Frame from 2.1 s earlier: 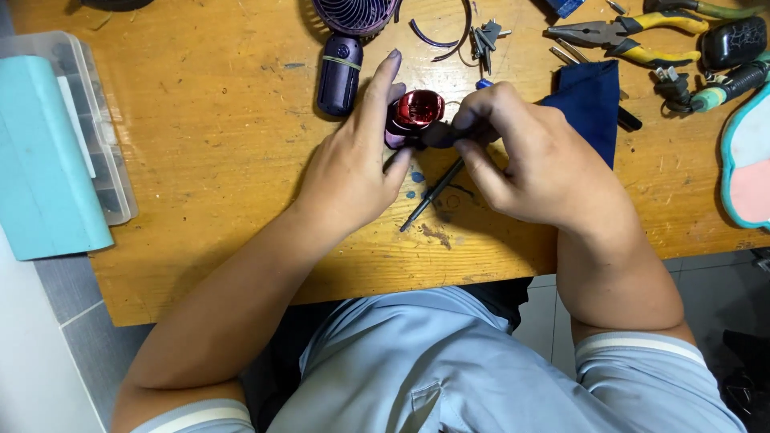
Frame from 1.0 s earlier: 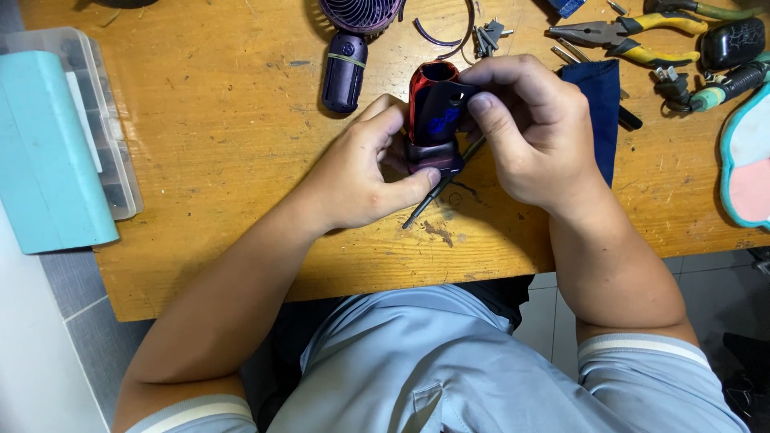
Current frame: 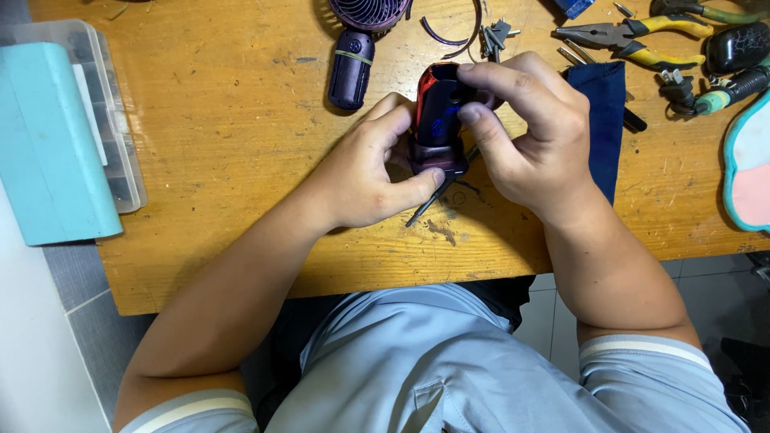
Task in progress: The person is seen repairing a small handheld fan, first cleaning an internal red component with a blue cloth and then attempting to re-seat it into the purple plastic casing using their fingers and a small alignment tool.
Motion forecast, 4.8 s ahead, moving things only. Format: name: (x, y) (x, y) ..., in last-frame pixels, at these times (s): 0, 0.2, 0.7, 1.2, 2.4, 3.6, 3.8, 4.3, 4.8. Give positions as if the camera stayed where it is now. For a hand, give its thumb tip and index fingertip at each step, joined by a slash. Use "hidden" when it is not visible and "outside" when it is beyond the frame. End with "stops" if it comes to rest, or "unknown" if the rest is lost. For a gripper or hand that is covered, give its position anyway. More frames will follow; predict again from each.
red and purple fan handle body: (436, 118) (436, 113) (442, 114) (450, 111) (429, 91) (422, 126) (420, 126) (421, 131) (409, 117)
dark purple handle cover panel: (445, 113) (444, 110) (466, 97) (473, 97) hidden hidden hidden hidden hidden
dark blue cloth: (604, 125) (604, 125) (604, 125) (604, 125) (604, 125) (588, 173) (588, 167) (597, 168) (624, 132)
left hand: (439, 173)/(440, 137) (446, 171)/(447, 118) (449, 166)/(458, 107) (438, 147)/(448, 94) (424, 128)/(416, 50) (434, 144)/(432, 107) (433, 142)/(431, 107) (433, 147)/(433, 109) (425, 133)/(420, 94)
right hand: (467, 99)/(468, 69) (461, 100)/(469, 65) (453, 112)/(477, 52) (464, 112)/(484, 55) (441, 132)/(460, 70) (543, 129)/(546, 99) (558, 116)/(554, 102) (578, 74)/(571, 69) (448, 184)/(445, 160)

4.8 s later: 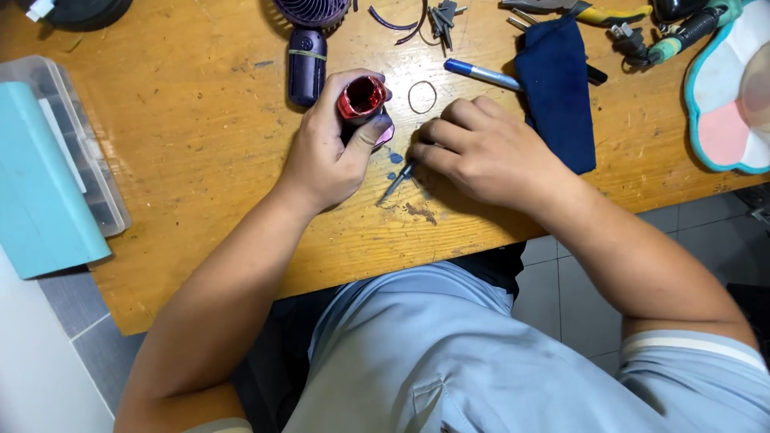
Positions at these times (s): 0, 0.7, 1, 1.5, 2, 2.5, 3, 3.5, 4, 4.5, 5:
red and purple fan handle body: (363, 106) (371, 109) (402, 134) (399, 116) (394, 121) (390, 132) (390, 132) (388, 126) (387, 126) (364, 115) (368, 122)
thin rubber band: (421, 97) (421, 97) (421, 97) hidden hidden hidden hidden (415, 96) (431, 84) (430, 93) (445, 66)
slim grey screwdriver: (403, 176) (448, 57) (453, 51) stops
left hand: (384, 119)/(374, 83) (390, 123)/(380, 83) (415, 154)/(407, 106) (545, 308)/(527, 279) (606, 351)/(599, 347) (561, 330)/(546, 318) (391, 156)/(365, 91) (396, 144)/(390, 100) (393, 144)/(389, 103) (379, 132)/(371, 89) (380, 140)/(366, 101)
right hand: (418, 166)/(411, 144) (473, 48)/(475, 35) (437, 146)/(426, 72) (406, 119)/(403, 71) (399, 126)/(391, 75) (428, 114)/(418, 61) (423, 131)/(411, 109) (415, 94)/(420, 93) (429, 88)/(435, 83) (441, 86)/(464, 86) (449, 75)/(452, 77)

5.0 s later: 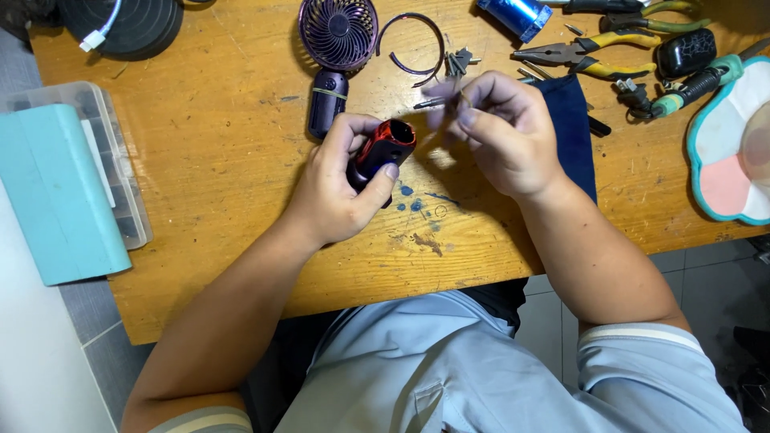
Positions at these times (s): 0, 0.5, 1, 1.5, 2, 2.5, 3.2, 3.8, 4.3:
red and purple fan handle body: (381, 153) (384, 140) (406, 171) (418, 177) (378, 146) (358, 148) (388, 155) (384, 154) (368, 144)
dark purple handle cover panel: (386, 158) (386, 150) (386, 149) (386, 148) (387, 147) (354, 146) (392, 153) (389, 152) (371, 142)
thin rubber band: (457, 106) (433, 142) (418, 170) (417, 181) (386, 156) (368, 162) (389, 160) (389, 155) (376, 156)
left hand: (392, 171)/(381, 133) (388, 161)/(386, 117) (403, 186)/(408, 149) (404, 193)/(420, 157) (383, 164)/(378, 127) (356, 154)/(368, 124) (389, 162)/(393, 143) (386, 159)/(392, 141) (362, 146)/(371, 131)
right hand: (460, 115)/(463, 117) (412, 186)/(421, 112) (403, 196)/(402, 148) (404, 209)/(410, 161) (413, 174)/(404, 191) (406, 184)/(407, 204) (415, 211)/(416, 221) (404, 180)/(399, 194) (404, 190)/(418, 207)

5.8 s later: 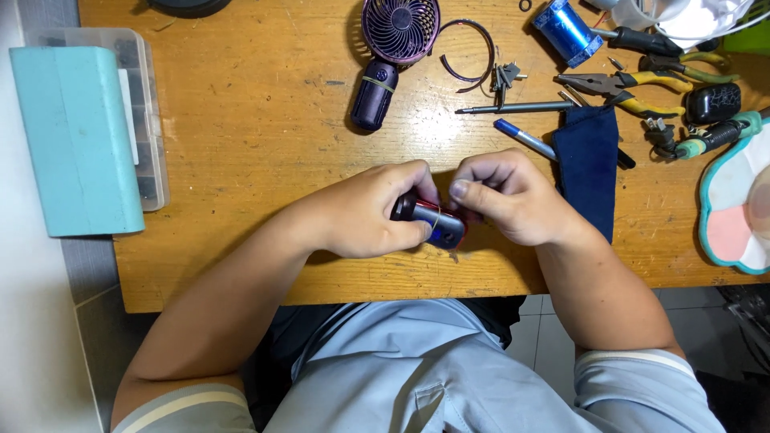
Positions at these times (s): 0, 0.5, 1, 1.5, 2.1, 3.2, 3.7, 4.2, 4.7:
red and purple fan handle body: (430, 219) (425, 156) (408, 138) (441, 215) (439, 193) (442, 158) (445, 197) (454, 189) (465, 183)
dark purple handle cover panel: (437, 229) (432, 160) (413, 137) (440, 221) (447, 201) (448, 167) (457, 196) (466, 189) (476, 185)
thin rubber band: (436, 218) (430, 158) (412, 146) (436, 213) (449, 191) (446, 156) (448, 181) (462, 177) (474, 172)
left hand: (424, 232)/(430, 206) (426, 168)/(417, 139) (402, 140)/(406, 118) (421, 218)/(447, 190) (434, 204)/(437, 179) (431, 168)/(438, 144) (434, 158)/(436, 165) (422, 133)/(425, 138) (437, 161)/(443, 166)
right hand: (450, 190)/(453, 209) (446, 193)/(431, 187) (448, 173)/(441, 180) (502, 180)/(500, 137) (555, 204)/(516, 128) (459, 162)/(442, 148) (474, 175)/(446, 184) (486, 171)/(459, 182) (498, 168)/(464, 167)

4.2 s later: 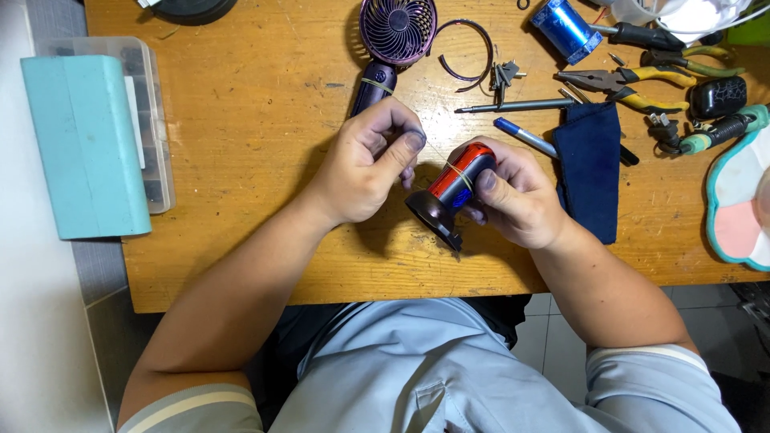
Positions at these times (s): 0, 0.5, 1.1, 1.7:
red and purple fan handle body: (452, 189) (463, 183) (462, 164) (433, 149)
dark purple handle cover panel: (464, 189) (473, 185) (470, 169) (440, 151)
thin rubber band: (460, 177) (471, 172) (468, 154) (431, 149)
left hand: (419, 135)/(422, 139) (435, 162)/(441, 167) (415, 148)/(452, 177) (444, 163)/(434, 181)
right hand: (483, 171)/(457, 183) (495, 168)/(462, 167) (486, 153)/(465, 155) (455, 166)/(446, 136)

